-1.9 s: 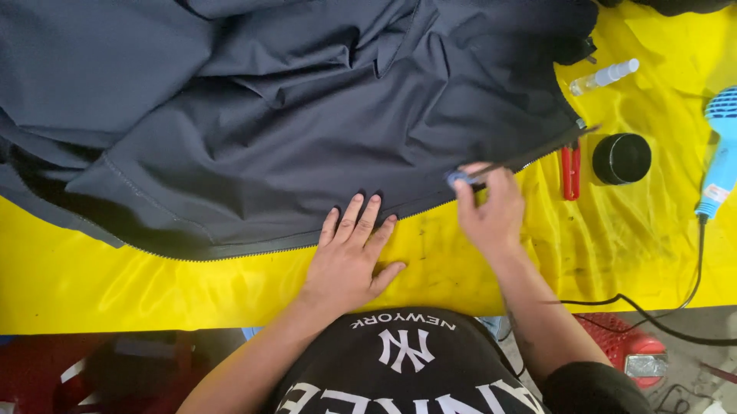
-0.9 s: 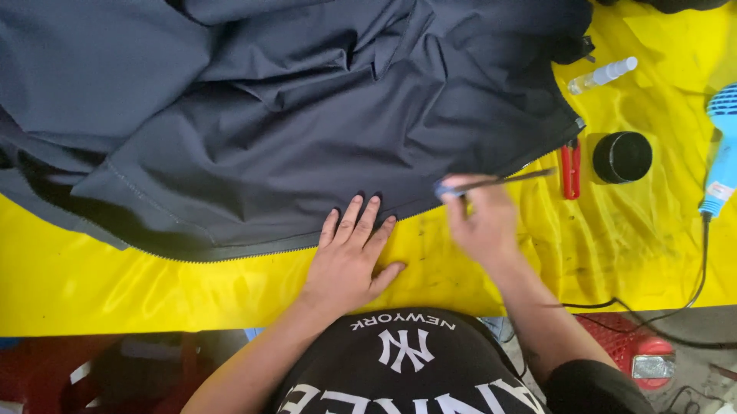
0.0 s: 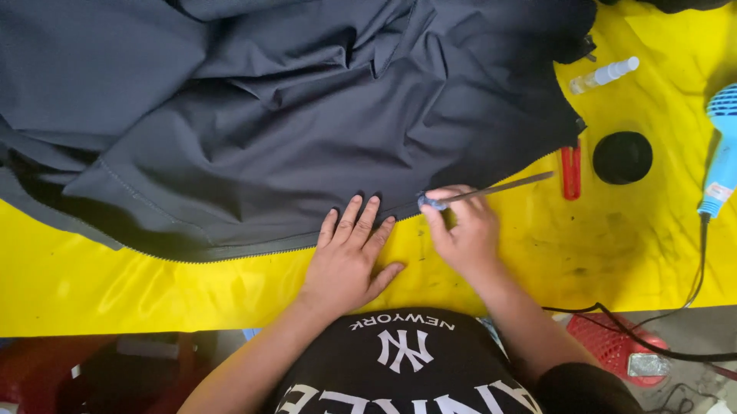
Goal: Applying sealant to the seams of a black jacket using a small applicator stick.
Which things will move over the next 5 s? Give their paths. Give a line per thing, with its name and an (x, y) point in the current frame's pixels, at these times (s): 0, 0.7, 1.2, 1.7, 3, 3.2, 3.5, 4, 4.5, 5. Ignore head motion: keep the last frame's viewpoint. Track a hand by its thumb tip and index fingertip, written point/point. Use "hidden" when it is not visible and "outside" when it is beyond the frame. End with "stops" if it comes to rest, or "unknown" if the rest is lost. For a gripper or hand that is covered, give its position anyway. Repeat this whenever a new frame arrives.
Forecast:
wooden applicator stick with blue cloth tip: (486, 191) (558, 154) (543, 164) (512, 181) (588, 135) (547, 165) (580, 140) (591, 148) (723, 150) (721, 136)
left hand: (400, 266)/(391, 222) (401, 267)/(391, 222) (383, 265)/(378, 230) (383, 263)/(378, 228) (401, 255)/(394, 216) (402, 254)/(395, 216) (401, 255)/(394, 216) (406, 254)/(396, 214) stops
right hand: (425, 204)/(431, 195) (478, 180)/(487, 172) (467, 187)/(476, 180) (441, 202)/(449, 192) (498, 165)/(505, 157) (464, 195)/(472, 187) (495, 172)/(502, 166) (507, 180)/(517, 169) (648, 160)/(659, 147) (634, 160)/(645, 153)

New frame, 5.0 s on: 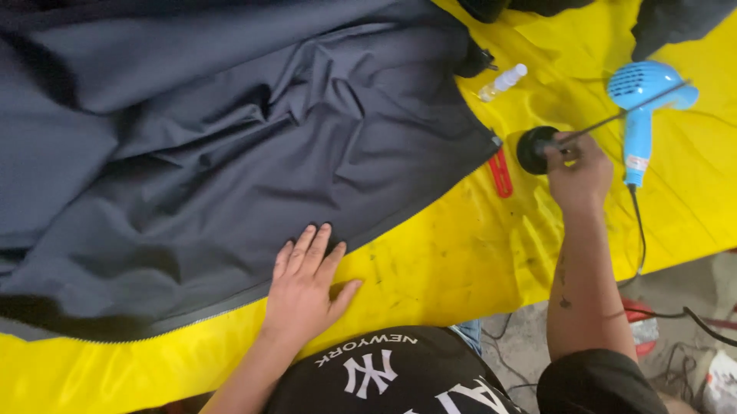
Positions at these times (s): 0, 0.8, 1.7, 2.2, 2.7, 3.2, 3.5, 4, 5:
wooden applicator stick with blue cloth tip: (614, 117) (425, 184) (341, 254) (349, 250) (349, 232) (354, 241) (398, 200) (419, 187) (370, 222)
left hand: (357, 282)/(342, 246) (355, 285)/(341, 246) (303, 307)/(296, 278) (305, 301)/(297, 278) (311, 295)/(305, 280) (311, 292)/(304, 280) (312, 293)/(305, 280) (310, 294)/(301, 279) (305, 293)/(300, 280)
right hand: (551, 150)/(558, 142) (360, 214)/(363, 202) (314, 270)/(312, 262) (320, 266)/(318, 258) (336, 258)/(338, 251) (339, 265)/(343, 260) (362, 237)/(365, 230) (370, 230)/(375, 219) (335, 260)/(338, 249)

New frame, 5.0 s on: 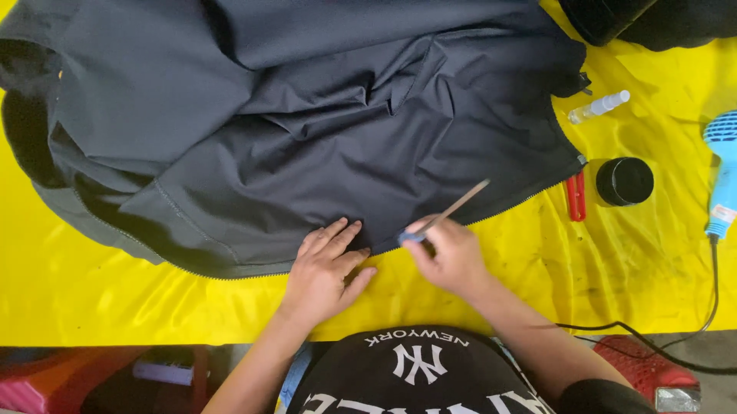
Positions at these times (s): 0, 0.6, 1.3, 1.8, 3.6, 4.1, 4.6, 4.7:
wooden applicator stick with blue cloth tip: (447, 213) (455, 202) (486, 198) (498, 191) (437, 192) (408, 198) (426, 211) (439, 214)
right hand: (406, 243)/(410, 233) (408, 231)/(412, 222) (427, 231)/(434, 225) (441, 227)/(445, 219) (393, 233)/(399, 226) (385, 235)/(389, 230) stops

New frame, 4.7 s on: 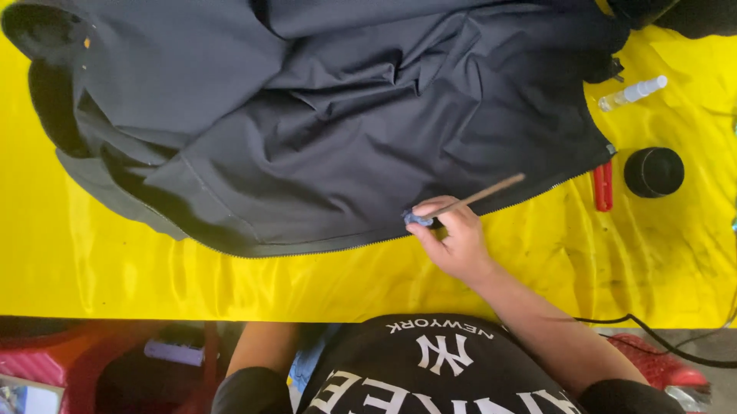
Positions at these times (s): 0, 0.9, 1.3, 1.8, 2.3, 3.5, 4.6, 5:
wooden applicator stick with blue cloth tip: (466, 200) (468, 210) (468, 200) (465, 211) (711, 158) outside (716, 148) (710, 173)
left hand: (358, 409)/(363, 395) (367, 348)/(379, 334) (405, 296)/(411, 271) (427, 273)/(420, 248) stops
right hand: (411, 226)/(415, 215) (418, 231)/(426, 222) (419, 227)/(427, 217) (421, 231)/(427, 223) (591, 174)/(601, 168) (672, 171)/(680, 170) (669, 189)/(658, 172) (693, 167)/(695, 159)

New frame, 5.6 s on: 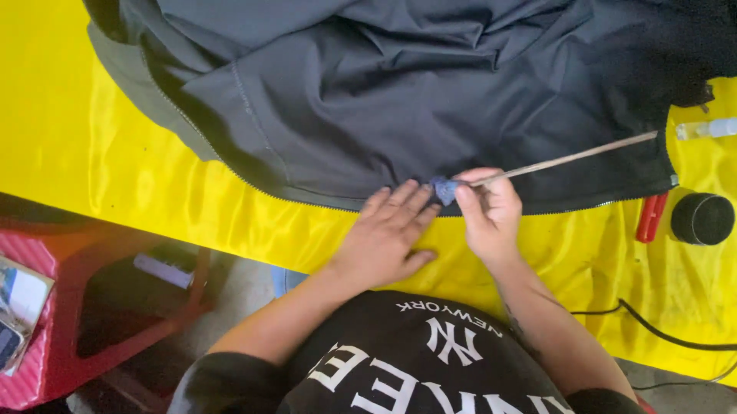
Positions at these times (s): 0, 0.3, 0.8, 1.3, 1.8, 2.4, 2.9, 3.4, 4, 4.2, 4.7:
wooden applicator stick with blue cloth tip: (546, 164) (533, 163) (466, 189) (414, 189) (408, 168) (426, 168) (478, 152) (492, 164) (494, 158) (460, 157) (479, 163)
left hand: (431, 253)/(433, 205) (343, 204)/(339, 172) (343, 198)/(331, 160) (341, 197)/(331, 159) (343, 198)/(333, 160) (343, 199)/(333, 162) (344, 199)/(336, 163) (345, 198)/(337, 162) stops
right hand: (462, 188)/(461, 179) (455, 188)/(454, 182) (420, 207)/(422, 199) (381, 207)/(381, 198) (373, 204)/(378, 192) (378, 205)/(383, 192) (423, 199)/(430, 188) (431, 200)/(435, 190) (427, 194)/(432, 184) (401, 197)/(405, 185) (414, 207)/(421, 195)

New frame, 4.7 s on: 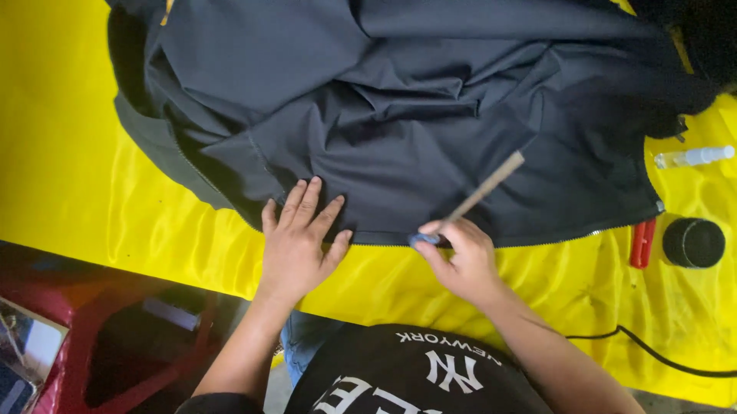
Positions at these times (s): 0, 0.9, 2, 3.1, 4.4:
wooden applicator stick with blue cloth tip: (471, 200) (389, 228) (459, 200) (419, 175) (359, 248)
black zippered jacket: (405, 116) (405, 116) (378, 116) (386, 116) (386, 116)
left hand: (349, 236)/(343, 203) (350, 237)/(344, 203) (191, 215)/(181, 191) (319, 248)/(314, 230) (317, 253)/(312, 238)
right hand: (413, 244)/(418, 232) (367, 252)/(368, 241) (402, 245)/(405, 236) (360, 232)/(363, 224) (344, 250)/(342, 241)

